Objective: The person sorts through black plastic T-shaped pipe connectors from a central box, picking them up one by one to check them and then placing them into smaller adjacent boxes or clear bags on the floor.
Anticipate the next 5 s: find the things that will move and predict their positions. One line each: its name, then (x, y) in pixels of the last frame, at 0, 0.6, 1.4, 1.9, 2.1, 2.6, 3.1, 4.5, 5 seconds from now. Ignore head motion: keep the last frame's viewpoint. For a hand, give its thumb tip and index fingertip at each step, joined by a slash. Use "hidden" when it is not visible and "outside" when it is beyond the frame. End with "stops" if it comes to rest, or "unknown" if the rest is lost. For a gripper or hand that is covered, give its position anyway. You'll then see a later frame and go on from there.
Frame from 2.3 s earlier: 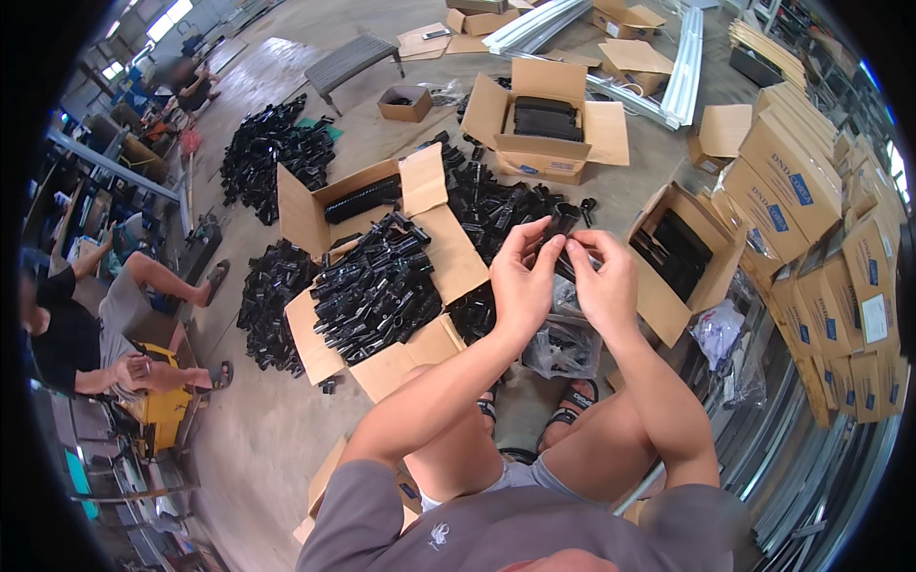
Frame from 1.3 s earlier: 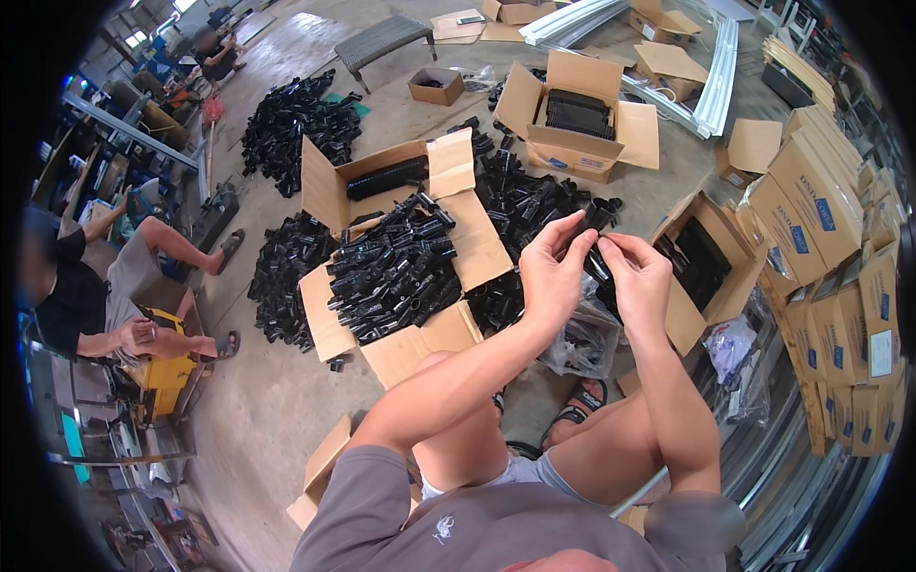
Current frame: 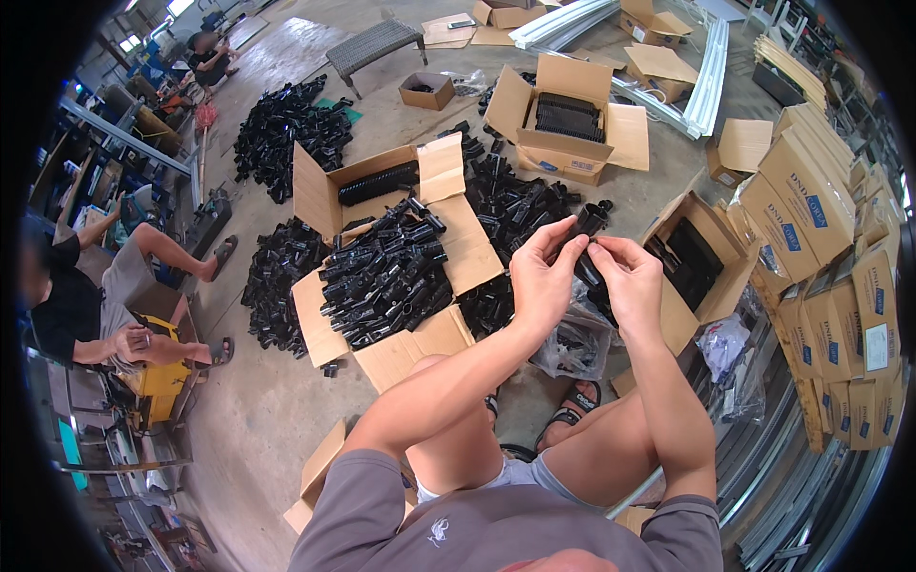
black multi-arm pipe connector assembly: (582, 232) (583, 234) (589, 235) (564, 228) (593, 227) (584, 229) (582, 223) (608, 258) (611, 254)
left hand: (582, 239)/(575, 219) (583, 241)/(577, 220) (579, 240)/(573, 217) (557, 234)/(554, 217) (591, 232)/(586, 211) (587, 235)/(580, 212) (579, 233)/(572, 212) (598, 301)/(599, 285) (606, 307)/(609, 283)
right hand: (595, 246)/(596, 239) (596, 248)/(598, 239) (597, 240)/(596, 240) (574, 238)/(575, 238) (606, 234)/(604, 230) (603, 234)/(601, 232) (594, 238)/(593, 235) (643, 241)/(620, 261) (645, 242)/(619, 261)

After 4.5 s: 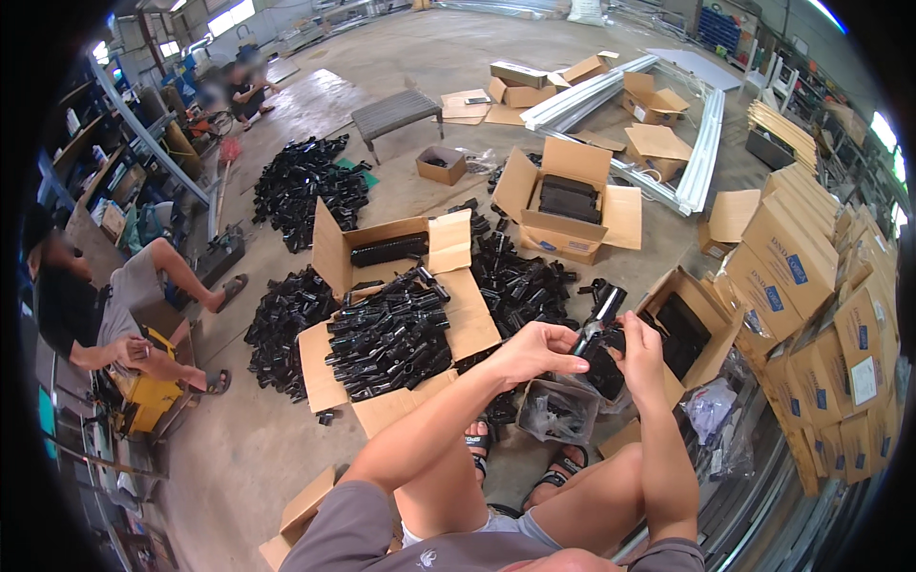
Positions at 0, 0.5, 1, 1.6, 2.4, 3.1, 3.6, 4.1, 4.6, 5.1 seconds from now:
black multi-arm pipe connector assembly: (597, 327) (599, 324) (575, 316) (534, 329) (553, 326) (562, 344) (562, 344) (563, 342) (592, 328) (593, 331)
left hand: (586, 365)/(588, 352) (593, 370)/(596, 350) (572, 350)/(572, 341) (533, 353)/(531, 341) (537, 349)/(531, 325) (561, 360)/(561, 333) (554, 356)/(557, 335) unknown
right hand: (628, 312)/(608, 331) (630, 313)/(606, 331) (616, 366)/(609, 378) (595, 362)/(597, 367) (596, 374)/(603, 373) (577, 340)/(579, 331) (571, 345)/(569, 338) (574, 347)/(573, 338) (621, 319)/(616, 309) (607, 323)/(602, 351)

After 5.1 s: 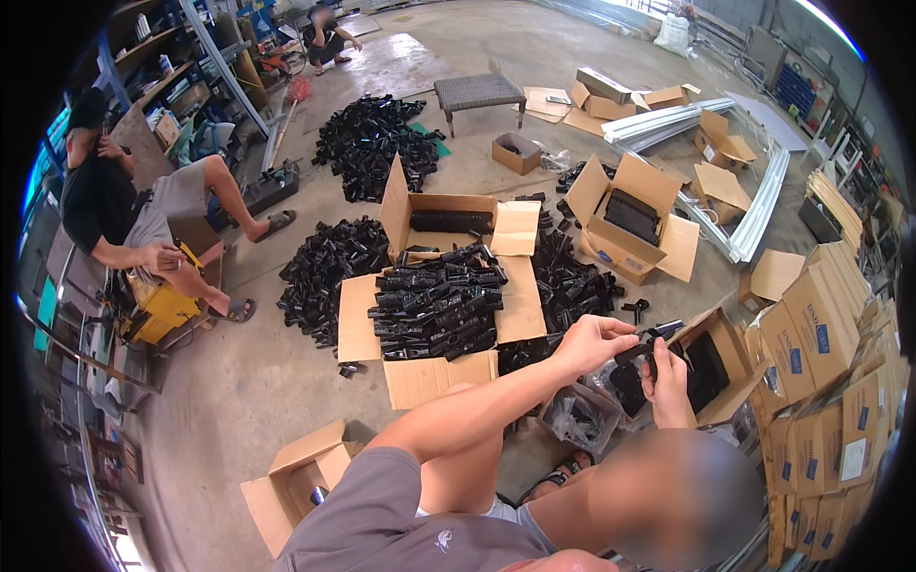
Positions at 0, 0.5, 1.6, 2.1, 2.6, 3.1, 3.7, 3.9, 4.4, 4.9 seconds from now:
black multi-arm pipe connector assembly: (647, 343) (643, 345) (638, 348) (634, 312) (618, 322) (626, 320) (639, 307) (644, 309) stops
left hand: (634, 341)/(633, 332) (632, 335)/(632, 337) (628, 348)/(623, 341) (611, 315)/(616, 325) (608, 326)/(611, 333) (624, 329)/(619, 322) (643, 343)/(631, 326) stops
right hand: (662, 339)/(650, 363) (659, 339)/(644, 369) (668, 326)/(638, 356) (572, 426)/(574, 423) (567, 421)/(567, 418) (631, 369)/(633, 365) (645, 330)/(648, 327) stops

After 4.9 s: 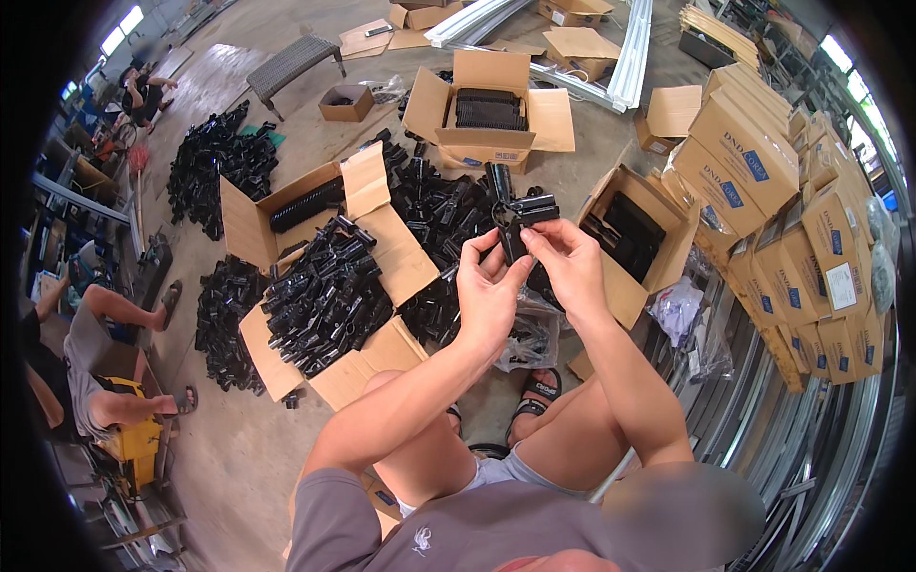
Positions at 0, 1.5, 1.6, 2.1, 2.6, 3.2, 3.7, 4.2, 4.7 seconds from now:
black multi-arm pipe connector assembly: (511, 214) (506, 206) (506, 207) (511, 206) (512, 207) (517, 206) (533, 199) stops
left hand: (527, 258)/(501, 235) (509, 252)/(494, 230) unknown
right hand: (525, 234)/(526, 231) (520, 233)/(519, 228) (521, 232)/(519, 227) (522, 233)/(523, 226) (526, 233)/(526, 226) (529, 228)/(529, 224) (546, 225)/(542, 219) (535, 234)/(533, 222) (539, 232)/(533, 227)

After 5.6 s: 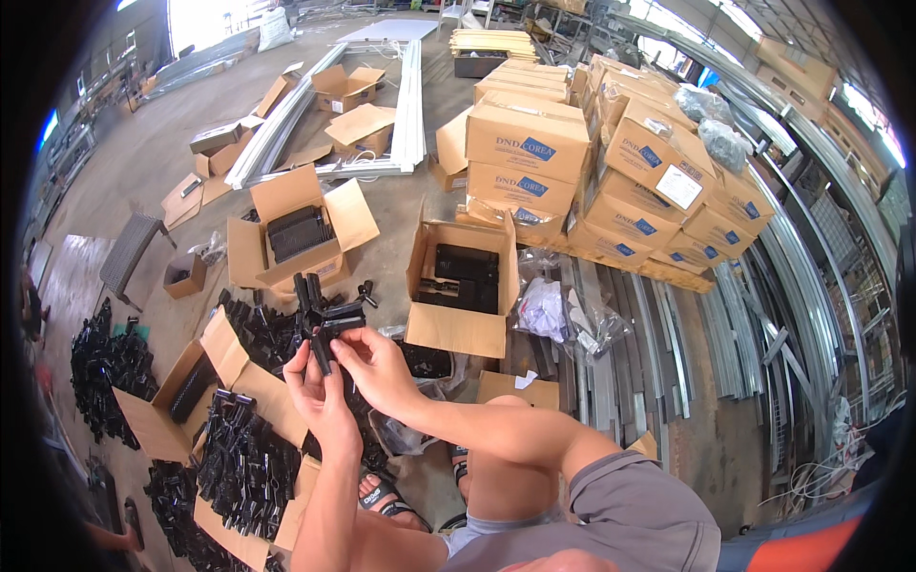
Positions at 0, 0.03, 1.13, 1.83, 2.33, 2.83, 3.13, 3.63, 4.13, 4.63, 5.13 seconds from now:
black multi-arm pipe connector assembly: (318, 323) (317, 323) (312, 324) (338, 317) (338, 322) (268, 342) hidden hidden hidden hidden hidden
left hand: (332, 363)/(310, 345) (331, 364)/(310, 346) (331, 365)/(308, 348) (351, 354)/(330, 336) (352, 351)/(332, 339) (304, 353)/(283, 362) (367, 359)/(362, 353) (288, 373)/(303, 380) (319, 406)/(315, 396) (328, 407)/(327, 399) (341, 407)/(332, 390)
right hand: (335, 345)/(336, 343) (335, 345)/(336, 343) (337, 341)/(334, 341) (360, 327)/(353, 326) (356, 325)/(354, 333) (357, 334)/(361, 347) (360, 333)/(358, 349) (471, 239)/(454, 251) (529, 376)/(531, 377) (491, 401)/(496, 407) (377, 322)/(376, 313)

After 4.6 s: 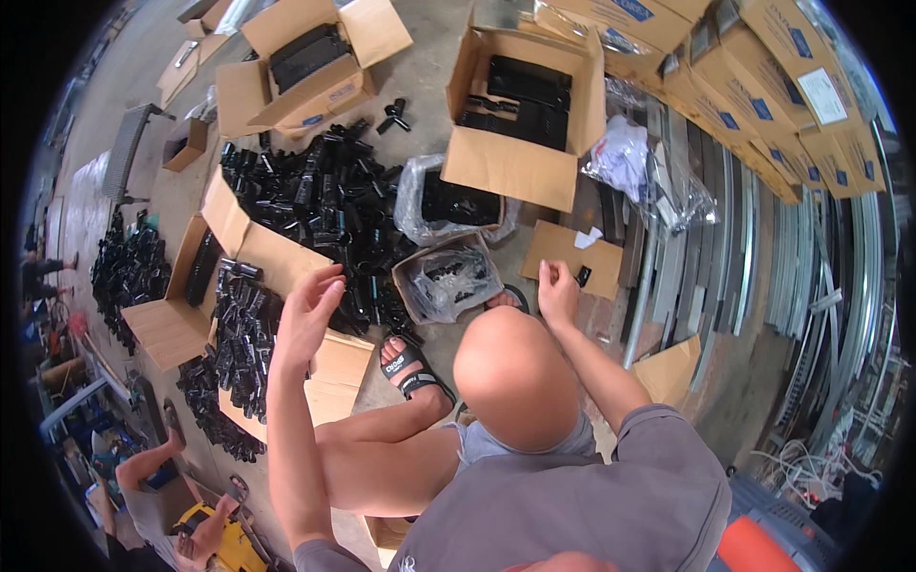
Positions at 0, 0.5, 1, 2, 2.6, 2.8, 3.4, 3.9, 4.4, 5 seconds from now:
black T-shaped pipe connector piece: (394, 116) (394, 116) (405, 116) (324, 220) (314, 263) (313, 245) (367, 235) (355, 252) (350, 260) (321, 258)
left hand: (337, 284)/(339, 268) (354, 283)/(344, 257) (365, 286)/(355, 255) (329, 239)/(359, 214) (322, 261)/(327, 239) (342, 258)/(331, 217) (400, 273)/(386, 272) (389, 291)/(386, 253) (382, 296)/(379, 257) (334, 282)/(321, 263)
right hand: (546, 262)/(549, 268) (407, 154)/(407, 143) (412, 123)/(405, 112) (349, 245)/(334, 217) (365, 308)/(327, 258) (373, 265)/(366, 186) (416, 206)/(409, 181) (392, 232)/(388, 202) (387, 224)/(382, 203) (476, 205)/(476, 203)

